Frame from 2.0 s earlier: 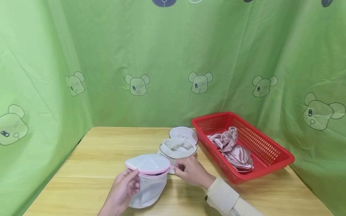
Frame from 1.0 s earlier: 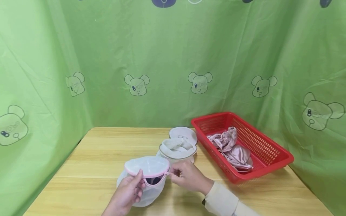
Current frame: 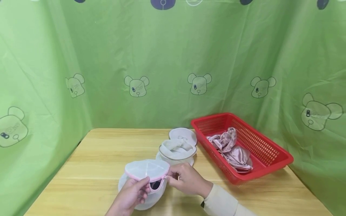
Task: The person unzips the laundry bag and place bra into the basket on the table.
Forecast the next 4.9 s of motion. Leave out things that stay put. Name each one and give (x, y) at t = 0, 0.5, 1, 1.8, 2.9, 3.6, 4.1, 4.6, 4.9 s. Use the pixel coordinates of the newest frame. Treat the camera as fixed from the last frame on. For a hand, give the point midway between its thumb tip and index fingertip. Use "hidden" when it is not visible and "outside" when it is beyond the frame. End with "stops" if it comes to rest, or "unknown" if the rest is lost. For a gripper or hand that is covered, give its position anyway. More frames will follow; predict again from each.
left hand: (159, 180) (159, 180) (158, 180) (156, 180) (155, 180) (154, 182) (155, 182) (156, 183) (164, 198)
right hand: (178, 178) (180, 178) (182, 176) (184, 173) (186, 170) stops

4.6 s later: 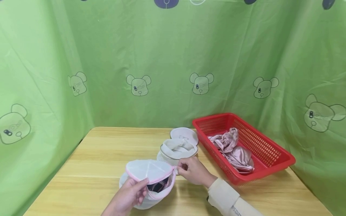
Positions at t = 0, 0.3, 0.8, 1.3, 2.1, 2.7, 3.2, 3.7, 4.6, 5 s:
white mesh laundry bag with pink zipper: (148, 182) (148, 181) (148, 181) (149, 177) (149, 174) stops
left hand: (158, 182) (165, 198) (177, 210) (173, 192) (160, 174) (158, 175) (158, 174) (156, 173) (153, 174) (153, 175)
right hand: (188, 169) (188, 169) (187, 170) (187, 172) (180, 180) (176, 183) (177, 183) (178, 182) (183, 180) (185, 178)

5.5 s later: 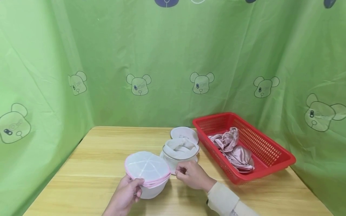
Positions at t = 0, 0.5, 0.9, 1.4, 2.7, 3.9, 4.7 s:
white mesh laundry bag with pink zipper: (148, 175) (149, 175) (151, 176) (153, 178) (145, 171) (150, 179) (152, 181)
left hand: (153, 174) (154, 175) (156, 178) (157, 180) (155, 172) (164, 180) (139, 175)
right hand: (186, 173) (187, 169) (188, 167) (189, 164) (173, 165) (172, 172) (177, 159)

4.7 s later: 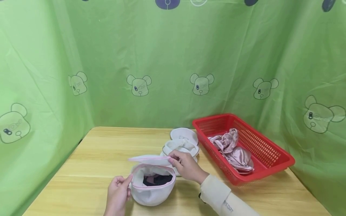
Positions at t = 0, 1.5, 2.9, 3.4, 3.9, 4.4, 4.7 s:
left hand: (139, 176) (144, 186) (146, 187) (146, 187) (146, 187) (147, 185) (148, 184)
right hand: (177, 160) (176, 146) (175, 144) (176, 144) (177, 145) (175, 148) (169, 154)

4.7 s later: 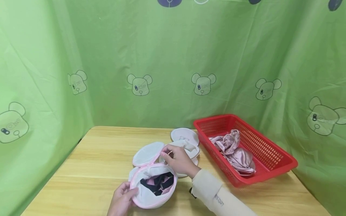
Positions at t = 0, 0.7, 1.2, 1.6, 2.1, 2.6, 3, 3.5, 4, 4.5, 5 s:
right hand: (170, 155) (163, 181) (163, 189) (166, 189) (167, 190) (169, 185) (168, 180) (170, 176) (171, 174) (170, 168) (175, 170)

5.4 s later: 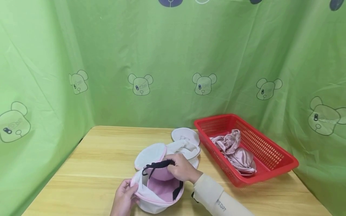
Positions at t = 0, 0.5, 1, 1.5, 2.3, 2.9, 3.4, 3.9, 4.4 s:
pink bra with black straps: (162, 180) (161, 180) (161, 179) (156, 184) (159, 187) (154, 189) (152, 184) (152, 180) (153, 177)
right hand: (177, 167) (170, 168) (171, 169) (171, 184) (173, 183) (175, 183) (172, 182) (170, 174) (172, 169)

